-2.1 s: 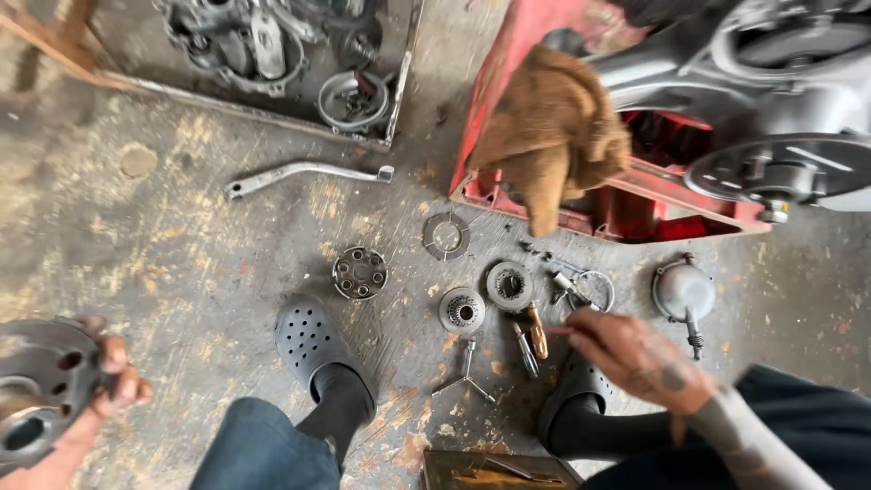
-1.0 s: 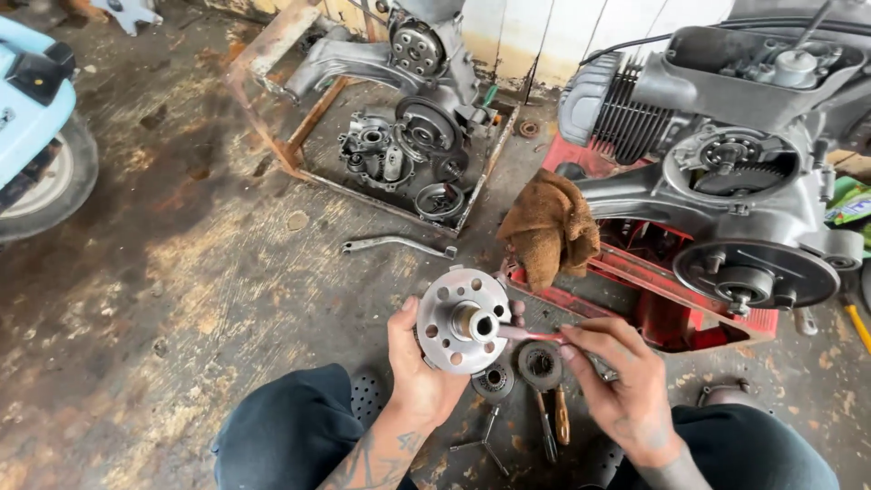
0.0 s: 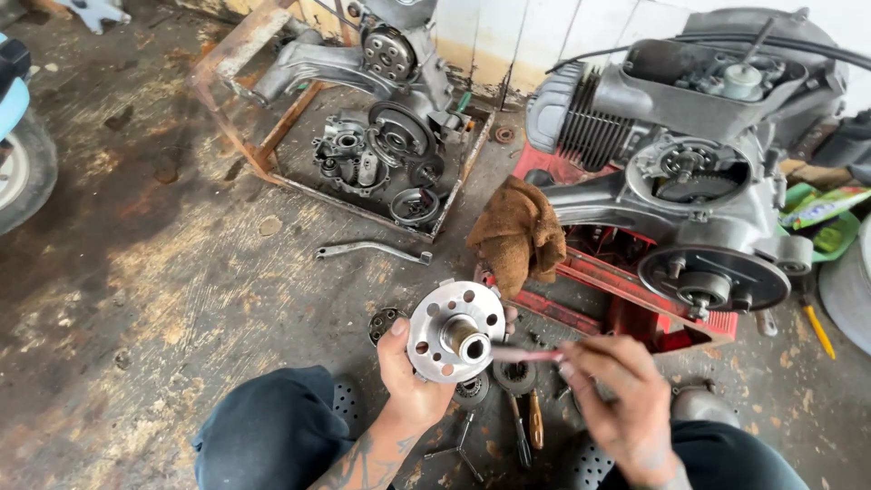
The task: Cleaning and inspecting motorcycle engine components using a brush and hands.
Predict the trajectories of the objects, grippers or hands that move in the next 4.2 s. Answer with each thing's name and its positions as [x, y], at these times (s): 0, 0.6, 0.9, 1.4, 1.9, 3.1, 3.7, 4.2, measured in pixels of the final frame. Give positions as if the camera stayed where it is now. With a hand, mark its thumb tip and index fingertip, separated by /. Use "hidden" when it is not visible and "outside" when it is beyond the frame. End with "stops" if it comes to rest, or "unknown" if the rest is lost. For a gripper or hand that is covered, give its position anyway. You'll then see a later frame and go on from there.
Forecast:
round metal clutch hub plate with holes and shaft: [456, 332] [472, 351] [481, 362] [494, 373] [500, 370] [470, 361] [461, 364] [460, 362]
red toothbrush: [542, 355] [569, 347] [563, 361] [561, 345] [589, 320] [624, 329] [596, 359] [591, 376]
left hand: [404, 319]/[483, 287] [427, 325]/[491, 314] [434, 336]/[505, 337] [461, 344]/[521, 335] [466, 340]/[542, 325] [417, 316]/[513, 315] [406, 333]/[505, 316] [413, 345]/[497, 314]
right hand: [562, 381]/[556, 356] [591, 369]/[587, 348] [589, 377]/[579, 353] [578, 367]/[578, 343] [591, 349]/[588, 328] [634, 345]/[583, 342] [610, 377]/[592, 361] [596, 388]/[585, 376]

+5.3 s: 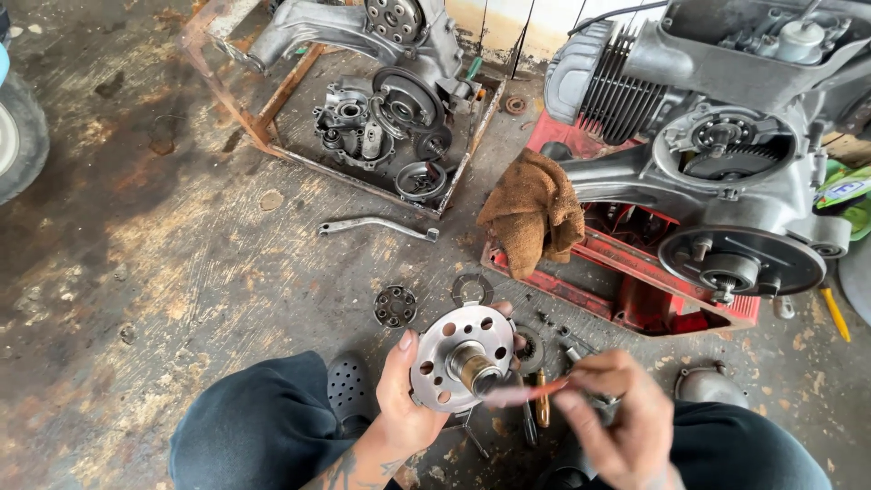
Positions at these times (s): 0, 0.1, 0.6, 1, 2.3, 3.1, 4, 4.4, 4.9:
round metal clutch hub plate with holes and shaft: [464, 358] [466, 358] [466, 360] [458, 343] [443, 332] [454, 332] [478, 338] [520, 349] [478, 328]
red toothbrush: [539, 389] [547, 384] [597, 345] [578, 369] [554, 362] [532, 354] [521, 373] [597, 323] [573, 336]
left hand: [415, 335]/[495, 315] [422, 339]/[492, 320] [412, 323]/[506, 307] [414, 320]/[489, 292] [424, 325]/[464, 275] [447, 327]/[465, 289] [437, 309]/[507, 325] [475, 325]/[532, 328] [439, 315]/[491, 301]
right hand: [557, 402]/[580, 390] [568, 394]/[591, 385] [605, 364]/[627, 363] [600, 382]/[624, 373] [572, 381]/[581, 360] [555, 366]/[565, 346] [517, 388]/[519, 351] [560, 341]/[554, 344] [585, 362]/[567, 354]

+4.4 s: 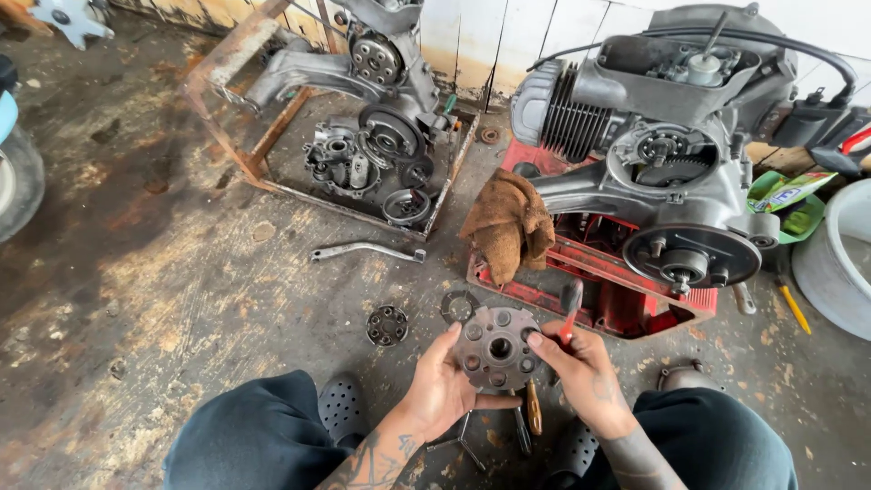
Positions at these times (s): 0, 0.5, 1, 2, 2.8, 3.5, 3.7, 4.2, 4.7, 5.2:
round metal clutch hub plate with holes and shaft: [499, 348] [459, 328] [455, 336] [468, 343] [452, 342] [412, 333] [431, 336] [415, 336] [450, 339] [439, 335]
red toothbrush: [569, 321] [545, 331] [510, 349] [500, 382] [508, 362] [512, 359] [493, 361] [501, 372] [495, 365] [479, 415]
left hand: [457, 326]/[509, 328] [422, 316]/[470, 304] [447, 341]/[458, 304] [464, 365]/[465, 312] [438, 339]/[451, 318] [393, 323]/[409, 302] [426, 336]/[430, 312] [406, 333]/[413, 308] [456, 347]/[442, 318] [446, 344]/[438, 319]
right hand: [536, 340]/[531, 344] [557, 354]/[541, 349] [534, 362]/[533, 343] [524, 398]/[518, 421] [535, 385]/[530, 363] [530, 378]/[520, 371] [520, 383]/[505, 357] [520, 380]/[498, 388] [515, 382]/[510, 360] [508, 405]/[494, 426]

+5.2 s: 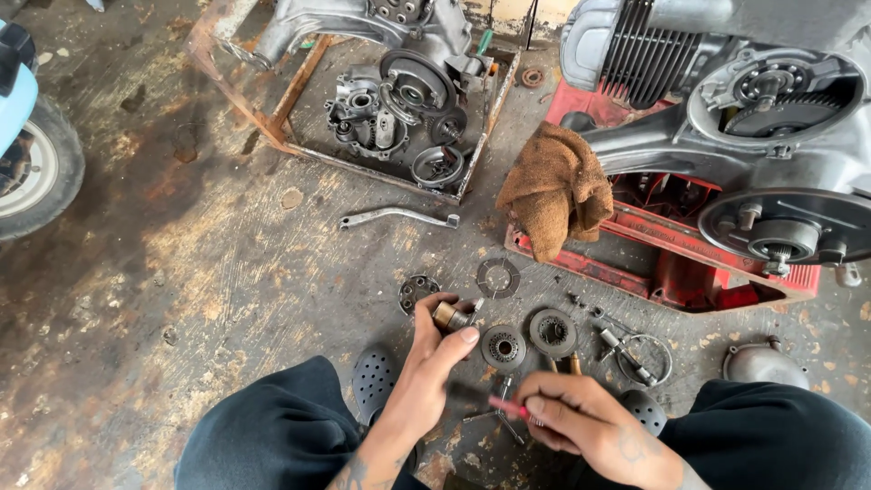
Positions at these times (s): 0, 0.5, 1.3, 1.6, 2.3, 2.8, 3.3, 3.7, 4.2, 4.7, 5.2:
round metal clutch hub plate with holes and shaft: [461, 320] [468, 325] [481, 353] [487, 360] [478, 350] [484, 351] [469, 340] [449, 336] [378, 296] [242, 253] [387, 313]
red toothbrush: [506, 406] [583, 347] [537, 374] [545, 346] [515, 363] [520, 364] [534, 353] [520, 369] [614, 271] [546, 397] [470, 393]
left hand: [468, 334]/[461, 300] [416, 304]/[493, 286] [430, 323]/[504, 320] [441, 332]/[505, 328] [438, 328]/[498, 321] [451, 335]/[490, 323] [417, 326]/[478, 299] [385, 318]/[463, 285] [314, 285]/[384, 247] [202, 236]/[260, 220] [399, 337]/[387, 293]
right hand: [539, 397]/[523, 418] [594, 372]/[588, 352] [532, 378]/[533, 358] [542, 364]/[545, 343] [542, 366]/[544, 348] [542, 371]/[543, 354] [546, 368]/[547, 349] [543, 377]/[543, 360] [628, 304]/[631, 293] [541, 394]/[532, 388] [462, 380]/[461, 372]

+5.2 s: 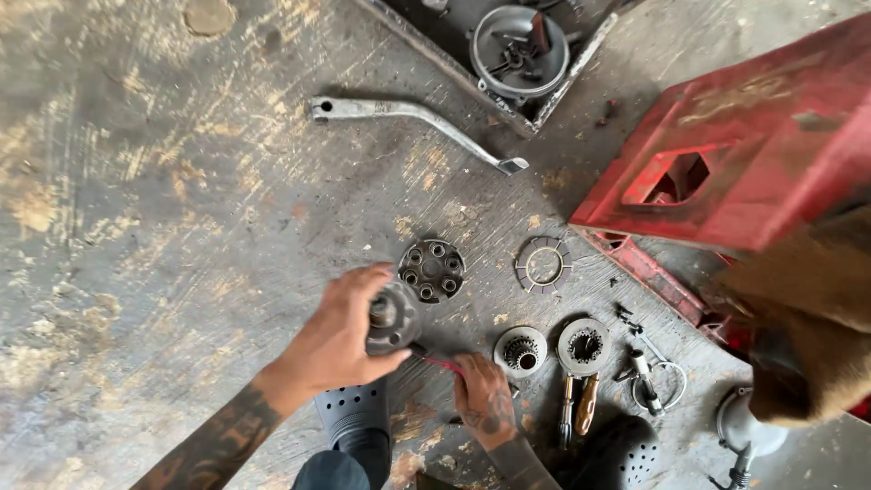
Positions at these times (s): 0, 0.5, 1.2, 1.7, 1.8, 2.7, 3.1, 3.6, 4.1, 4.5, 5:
round metal clutch hub plate with holes and shaft: [385, 316] [440, 313] [464, 293] [447, 277] [446, 276] [440, 273] [440, 275] stops
left hand: [403, 357]/[388, 281] [438, 341]/[469, 318] [409, 302]/[395, 260] [410, 297]/[405, 278] [409, 294]/[405, 278] [407, 289]/[404, 278] [412, 287]/[408, 279] [411, 288]/[408, 278] [414, 283]/[405, 265] [421, 280]/[411, 257] [420, 281]/[415, 258]
right hand: [456, 372]/[456, 361] [448, 342]/[460, 299] [468, 308]/[475, 287] [450, 290]/[459, 274] [450, 288]/[459, 274] [440, 286]/[452, 273] [439, 286]/[452, 274] [442, 285]/[451, 272] [446, 292]/[467, 261] [443, 290]/[458, 261] [442, 290]/[450, 268]

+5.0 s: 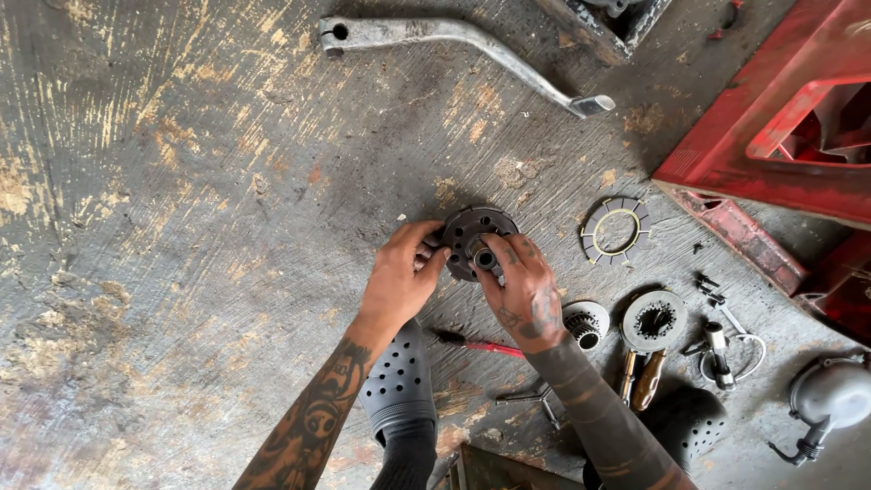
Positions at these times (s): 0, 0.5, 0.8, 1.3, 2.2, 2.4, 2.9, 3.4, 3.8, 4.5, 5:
round metal clutch hub plate with holes and shaft: [480, 245] [480, 244] [479, 245] [477, 243] [475, 244] [475, 245] [477, 242] [472, 240] [468, 242] [460, 242] [459, 255]
left hand: [447, 253]/[441, 226] [448, 251]/[442, 224] [446, 253]/[441, 225] [447, 261]/[439, 222] [445, 259]/[449, 214] [460, 271]/[474, 231] [462, 269]/[475, 228] [460, 268]/[473, 226] [454, 267]/[465, 227] [456, 263]/[462, 226] [453, 272]/[462, 232]
right hand: [474, 263]/[485, 239] [476, 263]/[486, 237] [477, 264]/[484, 238] [476, 263]/[482, 237] [478, 266]/[480, 237] [474, 266]/[480, 239] [491, 267]/[493, 236] [498, 250]/[506, 241] [497, 249]/[506, 245] [491, 248]/[498, 241] [499, 252]/[496, 240]

